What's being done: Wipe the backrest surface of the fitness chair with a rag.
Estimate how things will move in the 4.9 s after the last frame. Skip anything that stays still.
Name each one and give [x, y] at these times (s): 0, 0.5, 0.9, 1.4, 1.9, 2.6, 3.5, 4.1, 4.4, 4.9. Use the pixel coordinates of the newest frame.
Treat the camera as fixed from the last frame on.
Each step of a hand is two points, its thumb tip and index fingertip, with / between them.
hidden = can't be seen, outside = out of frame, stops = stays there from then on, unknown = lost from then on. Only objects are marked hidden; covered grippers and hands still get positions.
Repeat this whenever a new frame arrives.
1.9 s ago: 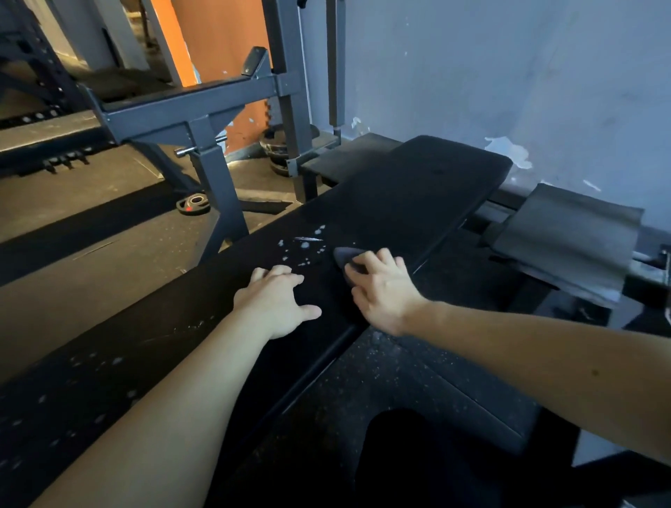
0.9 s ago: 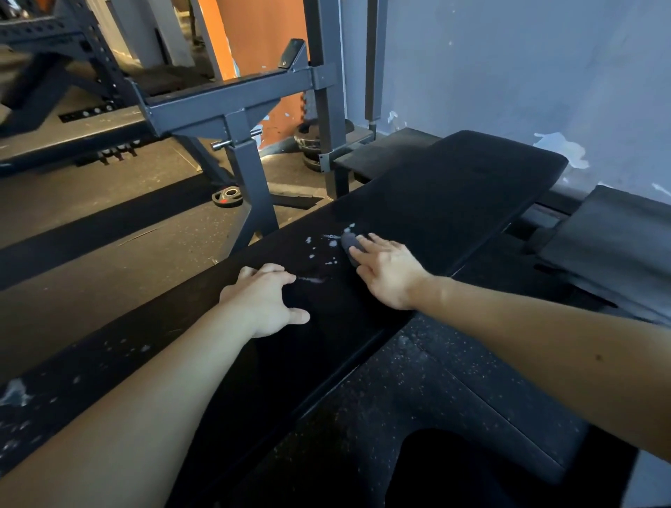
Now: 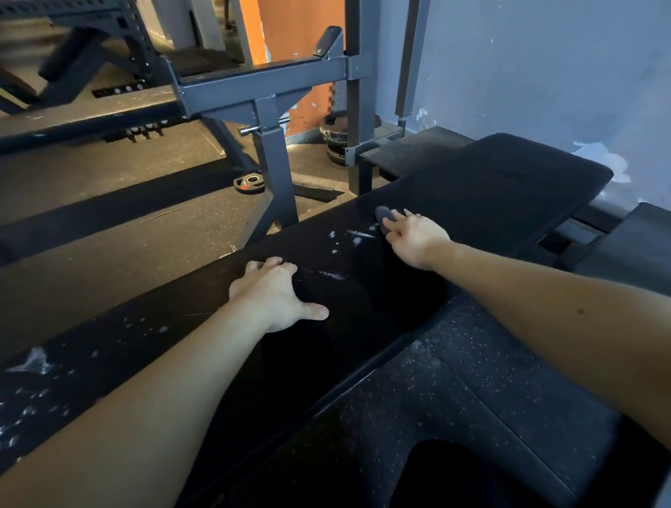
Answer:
dark grey rag with green underside: [383, 216] [364, 214] [350, 210] [337, 205] [317, 212] [307, 239] [339, 276] [341, 303] [373, 292] [367, 299]
left hand: [327, 309]/[295, 263] [326, 309]/[295, 264] [325, 309]/[296, 264] [326, 309]/[298, 264] [326, 309]/[297, 264] [325, 309]/[294, 263] [324, 343]/[296, 305] [327, 344]/[300, 303] [325, 341]/[302, 298] [301, 354]/[279, 312]
right hand: [391, 230]/[385, 216] [369, 229]/[364, 214] [361, 225]/[354, 214] [349, 217]/[341, 211] [334, 223]/[322, 217] [325, 258]/[310, 246] [359, 306]/[342, 289] [367, 335]/[346, 324] [399, 314]/[380, 307] [395, 325]/[375, 314]

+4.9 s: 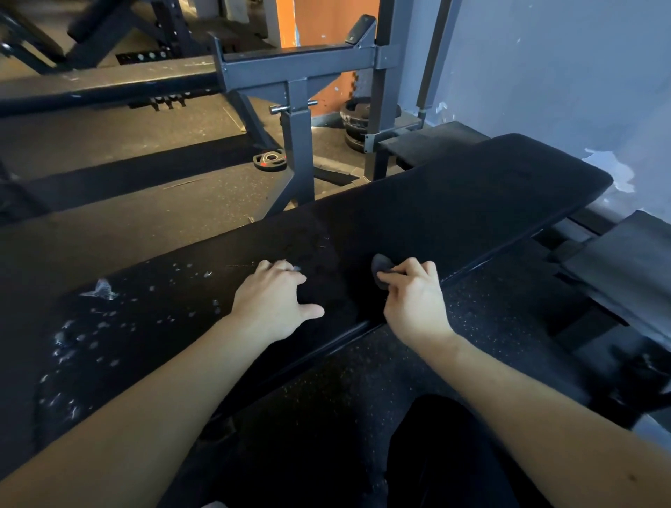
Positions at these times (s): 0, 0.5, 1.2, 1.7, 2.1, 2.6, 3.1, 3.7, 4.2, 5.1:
dark grey rag with green underside: [381, 266] [371, 275] [340, 276] [340, 250] [341, 236] [333, 228] [317, 222] [309, 220] [297, 211] [234, 230]
left hand: [323, 303]/[305, 270] [312, 310]/[304, 275] [305, 311]/[302, 275] [295, 303]/[288, 276] [282, 300]/[258, 268] [283, 302]/[259, 270] [282, 300]/[259, 269] [256, 289]/[246, 262] [250, 291]/[232, 263] [250, 291]/[232, 264]
right hand: [402, 289]/[386, 279] [394, 298]/[374, 286] [358, 308]/[340, 299] [341, 278]/[335, 265] [347, 256]/[337, 247] [340, 245]/[328, 236] [331, 235]/[316, 226] [315, 237]/[308, 226] [307, 227]/[301, 216] [251, 240]/[239, 227]

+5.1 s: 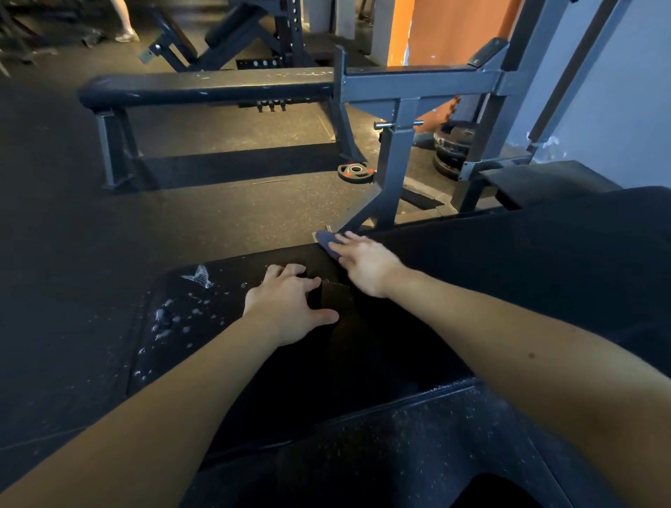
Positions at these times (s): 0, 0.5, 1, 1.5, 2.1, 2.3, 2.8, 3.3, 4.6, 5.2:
dark grey rag with green underside: [327, 242] [315, 247] [329, 264] [318, 301] [335, 324] [388, 322] [388, 351] [357, 339] [285, 322] [334, 256]
left hand: [336, 311]/[321, 276] [337, 311]/[321, 276] [337, 312]/[319, 278] [305, 351]/[298, 311] [303, 361]/[293, 314] [305, 379]/[294, 319] [297, 403]/[290, 323] [279, 407]/[272, 332] [242, 405]/[227, 339] [246, 404]/[229, 327]
right hand: [343, 255]/[332, 239] [332, 268]/[319, 251] [339, 295]/[327, 269] [334, 338]/[317, 308] [368, 363]/[345, 338] [426, 361]/[403, 335] [430, 385]/[398, 360] [401, 370]/[373, 346] [308, 338]/[292, 320] [342, 272]/[336, 262]

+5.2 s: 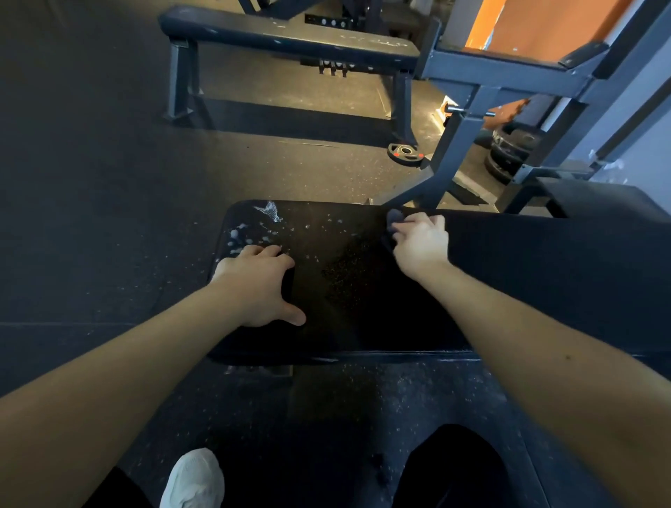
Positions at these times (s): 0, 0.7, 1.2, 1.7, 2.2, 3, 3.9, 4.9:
dark grey rag with green underside: [394, 220] [364, 203] [374, 208] [362, 214] [365, 266] [380, 301] [318, 267] [303, 277]
left hand: [305, 321]/[295, 258] [308, 317]/[298, 254] [308, 317]/[298, 255] [306, 317]/[295, 257] [306, 317]/[292, 265] [287, 335]/[287, 285] [326, 277]/[324, 277] [305, 241]/[308, 245]
right hand: [399, 235]/[393, 226] [367, 214]/[366, 214] [387, 206]/[393, 206] [369, 233]/[363, 222] [380, 300]/[371, 280] [391, 329]/[391, 307] [339, 269]/[326, 260] [318, 314]/[323, 277]

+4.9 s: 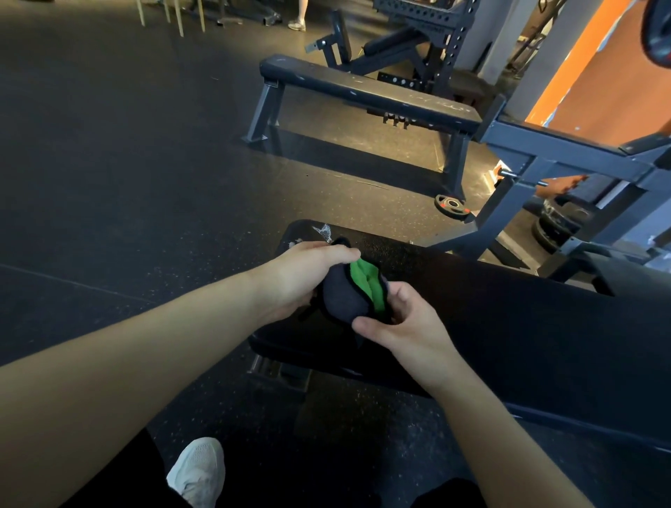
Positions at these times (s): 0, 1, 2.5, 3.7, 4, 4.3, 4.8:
dark grey rag with green underside: [351, 290] [352, 327] [343, 297] [360, 306] [358, 285] [347, 319] [351, 293]
left hand: [361, 259]/[359, 265] [347, 304]/[335, 277] [316, 280]/[313, 279] [318, 315]/[313, 301] [306, 322]/[303, 279] [302, 322]/[301, 276] [294, 308]/[295, 271]
right hand: [357, 324]/[367, 294] [385, 284]/[374, 296] [365, 299]/[371, 298] [338, 323]/[354, 298] [357, 300]/[355, 281] [342, 339]/[347, 308] [348, 310]/[349, 289]

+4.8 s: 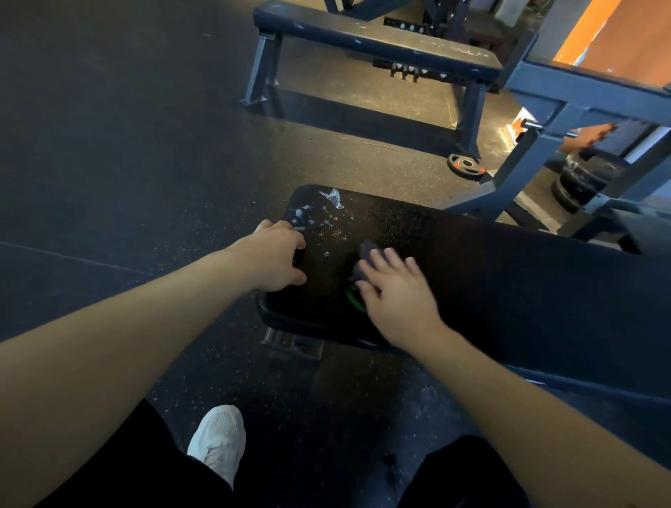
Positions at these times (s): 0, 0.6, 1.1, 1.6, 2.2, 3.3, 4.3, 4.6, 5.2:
dark grey rag with green underside: [365, 262] [404, 223] [388, 205] [352, 194] [331, 191] [346, 222] [339, 284] [304, 280] [307, 235]
left hand: [305, 279]/[304, 240] [303, 262]/[286, 227] [305, 261]/[292, 223] [303, 261]/[290, 219] [302, 259]/[289, 218] [304, 258]/[288, 216] [278, 282]/[275, 241] [275, 284]/[275, 246] [270, 286]/[265, 262]
right hand: [363, 279]/[363, 258] [397, 240]/[401, 226] [383, 219]/[387, 204] [349, 204]/[351, 191] [331, 203]/[330, 189] [346, 244]/[344, 223] [335, 319]/[336, 287] [294, 311]/[303, 283] [307, 256]/[308, 234]

